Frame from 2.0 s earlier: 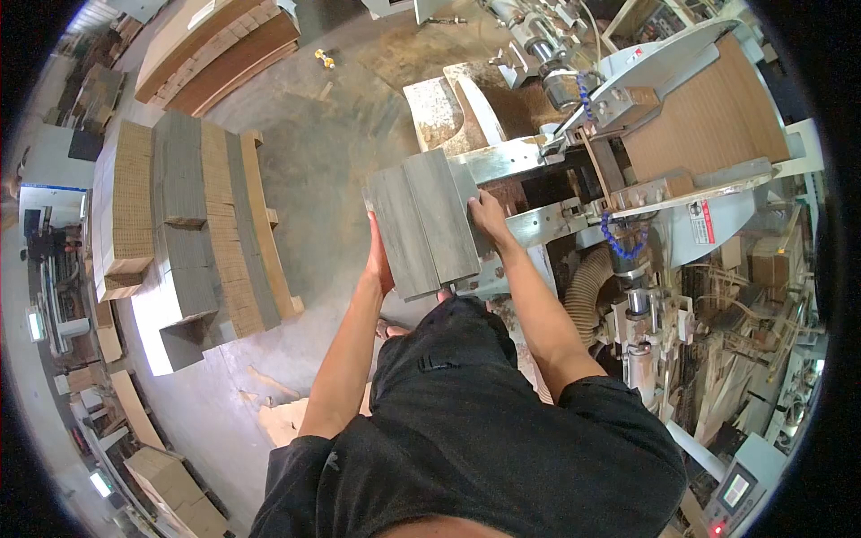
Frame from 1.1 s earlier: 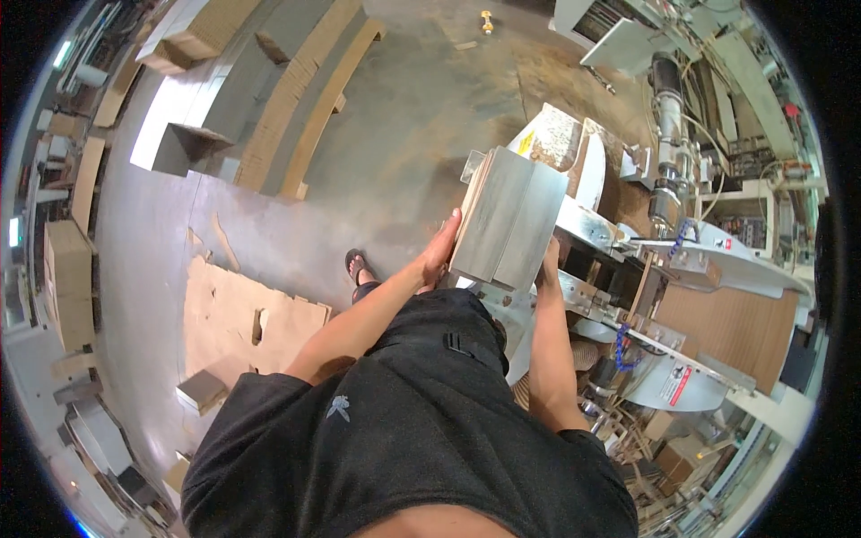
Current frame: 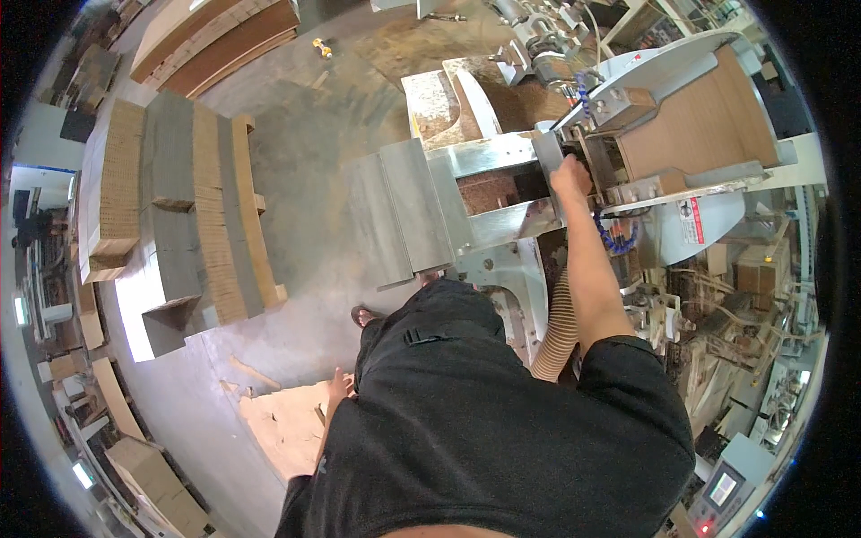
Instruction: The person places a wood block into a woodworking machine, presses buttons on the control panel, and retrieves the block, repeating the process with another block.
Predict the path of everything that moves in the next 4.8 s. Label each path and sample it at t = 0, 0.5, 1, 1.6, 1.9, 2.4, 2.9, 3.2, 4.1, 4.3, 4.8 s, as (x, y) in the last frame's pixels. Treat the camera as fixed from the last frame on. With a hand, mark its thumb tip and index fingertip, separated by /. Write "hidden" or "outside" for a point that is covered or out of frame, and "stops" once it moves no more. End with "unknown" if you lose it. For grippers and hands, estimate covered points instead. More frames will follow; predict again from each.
grey wood board: (553, 168) (464, 197) (452, 204) (452, 204) (452, 204) (452, 204) (452, 204) (452, 204) hidden hidden hidden
grey wood board: hidden hidden hidden hidden hidden hidden hidden (557, 164) (453, 200) stops
left hand: (338, 364)/(343, 370) (339, 345)/(345, 350) (327, 347)/(334, 346) (294, 326)/(300, 329) (320, 328)/(326, 333) (342, 337)/(348, 340) (351, 344)/(353, 347) (357, 344)/(354, 344) (342, 342)/(336, 340) (327, 336)/(328, 336) (320, 346)/(318, 341)
right hand: (561, 171)/(571, 166) (478, 191)/(476, 189) (475, 198)/(482, 208) (653, 149)/(650, 147) (760, 121)/(759, 126) (576, 144)/(578, 140) (534, 175)/(546, 163) (547, 170)/(560, 159) (455, 193)/(459, 186) (469, 208)/(469, 203) (489, 224)/(486, 215)

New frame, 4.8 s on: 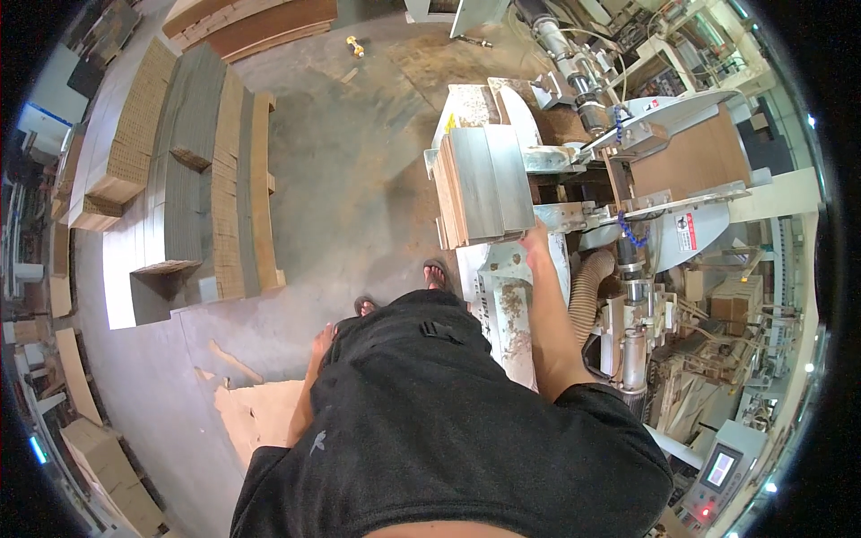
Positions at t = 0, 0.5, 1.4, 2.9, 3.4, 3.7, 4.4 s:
stack of grey wood boards: (470, 186) (470, 186) (470, 186) (470, 186) (467, 182) (469, 179) (605, 116)
left hand: (336, 331)/(333, 326) (321, 321)/(320, 327) (376, 295)/(370, 301) (380, 213)/(378, 219) (471, 173)/(466, 183) (469, 174)/(468, 185) (599, 96)/(590, 108)
right hand: (527, 220)/(522, 212) (525, 220)/(521, 215) (561, 196)/(566, 188) (546, 200)/(543, 200) (483, 233)/(471, 237) (457, 233)/(453, 236) (525, 272)/(517, 267)

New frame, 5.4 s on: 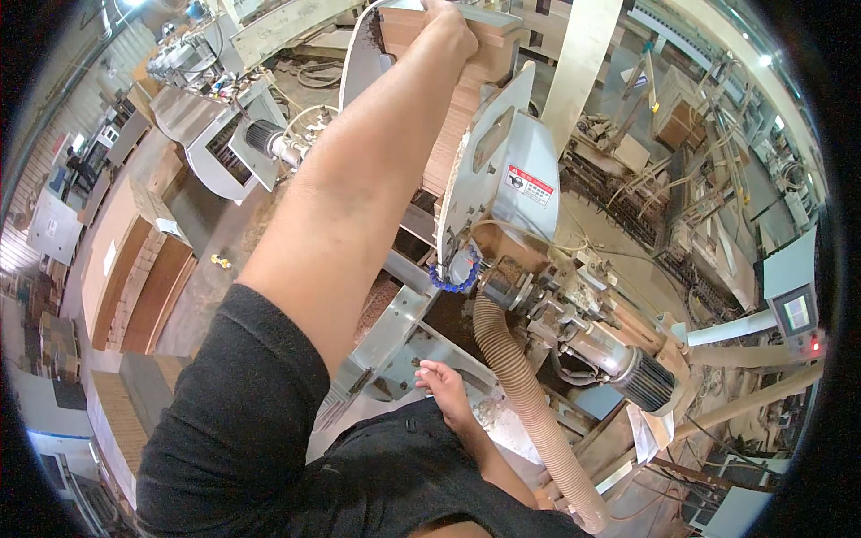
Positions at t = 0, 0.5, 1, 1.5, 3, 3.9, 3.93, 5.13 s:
grey wood board: hidden hidden hidden (369, 304) (348, 323) (324, 346) (324, 346) hidden
grey wood board: hidden hidden hidden hidden hidden (339, 306) (336, 310) (335, 345)
grey wood board: hidden hidden hidden hidden hidden (377, 281) (377, 281) (337, 312)
left hand: outside outside/(474, 24) (158, 294)/(181, 275) (363, 506)/(373, 506) (314, 484)/(324, 482) (333, 473)/(344, 473) (331, 472)/(343, 472) (343, 482)/(341, 480)
right hand: (425, 373)/(420, 367) (425, 367)/(422, 360) (382, 294)/(384, 270) (379, 297)/(373, 287) (355, 324)/(355, 308) (344, 319)/(344, 311) (341, 325)/(345, 315) (349, 302)/(348, 295)

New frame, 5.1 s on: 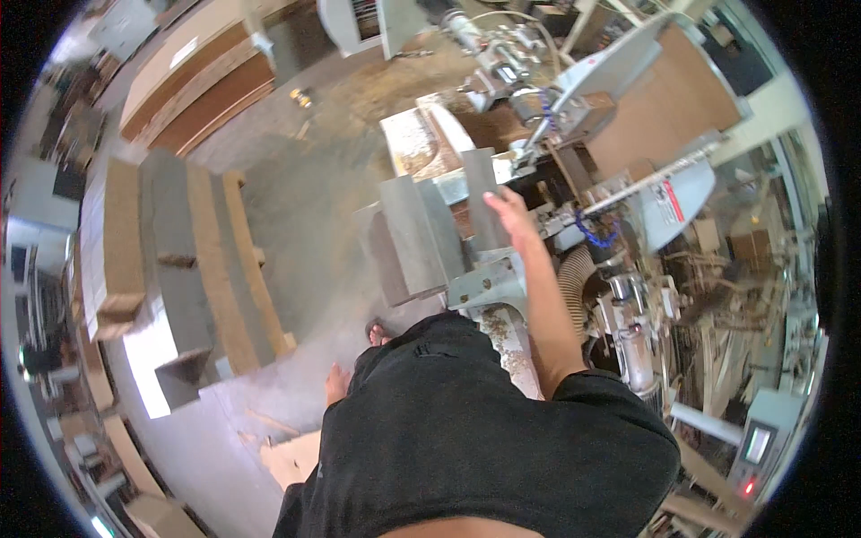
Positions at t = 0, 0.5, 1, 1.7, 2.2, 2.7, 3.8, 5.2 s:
grey wood board: (486, 199) (447, 230) (444, 229) (444, 229) (444, 229) hidden hidden hidden
grey wood board: hidden hidden hidden (528, 178) (507, 201) (458, 224) stops
left hand: (341, 369)/(335, 365) (322, 344)/(325, 349) (343, 346)/(340, 347) (344, 338)/(346, 342) (363, 371)/(354, 368) (319, 333)/(324, 339) (323, 324)/(326, 329) (351, 358)/(348, 358)
right hand: (489, 196)/(484, 189) (446, 228)/(453, 221) (502, 239)/(509, 230) (532, 189)/(547, 176) (514, 197)/(508, 194) (459, 221)/(461, 214) (514, 264)/(517, 258) (520, 195)/(524, 193)

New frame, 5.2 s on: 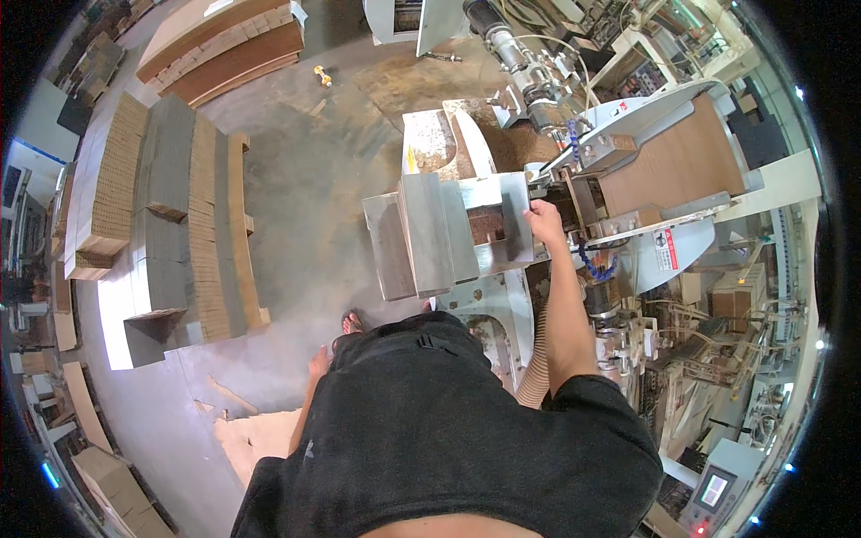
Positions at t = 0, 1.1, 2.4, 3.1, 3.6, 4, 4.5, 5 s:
grey wood board: (517, 218) (454, 232) (454, 232) (454, 232) (454, 232) hidden hidden hidden
grey wood board: hidden hidden hidden (540, 200) (504, 211) (448, 231) stops
left hand: (325, 348)/(322, 347) (311, 306)/(312, 309) (327, 321)/(329, 326) (325, 338)/(331, 343) (336, 367)/(334, 371) (319, 350)/(328, 356) (307, 360)/(313, 368) (296, 348)/(300, 354)
right hand: (524, 212)/(528, 210) (500, 314)/(502, 308) (522, 218)/(526, 213) (540, 203)/(553, 197) (520, 213)/(521, 215) (479, 217)/(480, 215) (486, 209)/(489, 206) (490, 212)/(490, 211)

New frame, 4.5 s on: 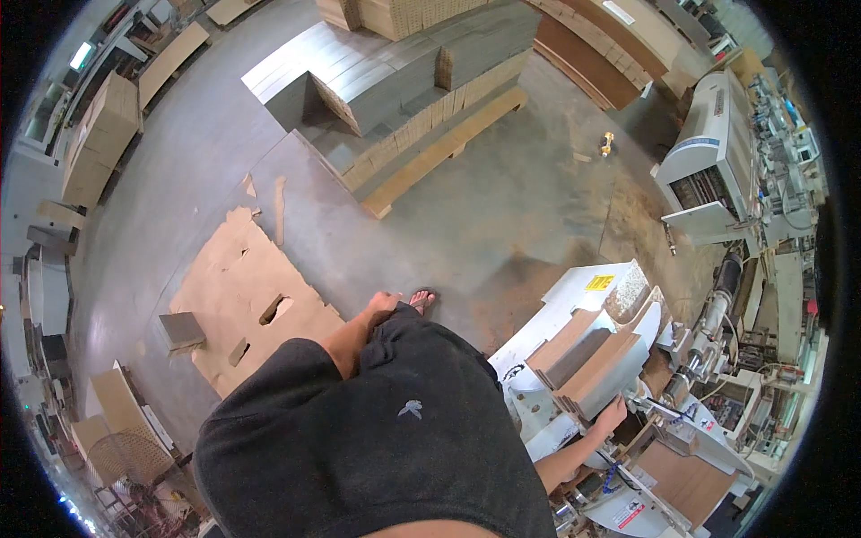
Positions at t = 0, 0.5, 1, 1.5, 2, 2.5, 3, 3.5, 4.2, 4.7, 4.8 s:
grey wood board: hidden hidden hidden hidden (632, 418) (641, 410) (615, 401) stops
left hand: (399, 295)/(390, 301) (407, 280)/(398, 284) (412, 303)/(404, 305) (417, 300)/(409, 305) (412, 321)/(400, 318) (396, 309)/(391, 302) (420, 271)/(414, 276) (398, 265)/(392, 268) (460, 292)/(449, 291) (406, 298)/(398, 304) (410, 298)/(403, 304)
right hand: (620, 394)/(618, 392) (618, 398)/(615, 394) (610, 394)/(611, 392) (616, 413)/(615, 413) (618, 417)/(621, 422) (630, 405)/(629, 401) (606, 395)/(606, 394) (594, 428)/(594, 425) (606, 439)/(603, 437) (628, 422)/(624, 422) (630, 426)/(629, 426)

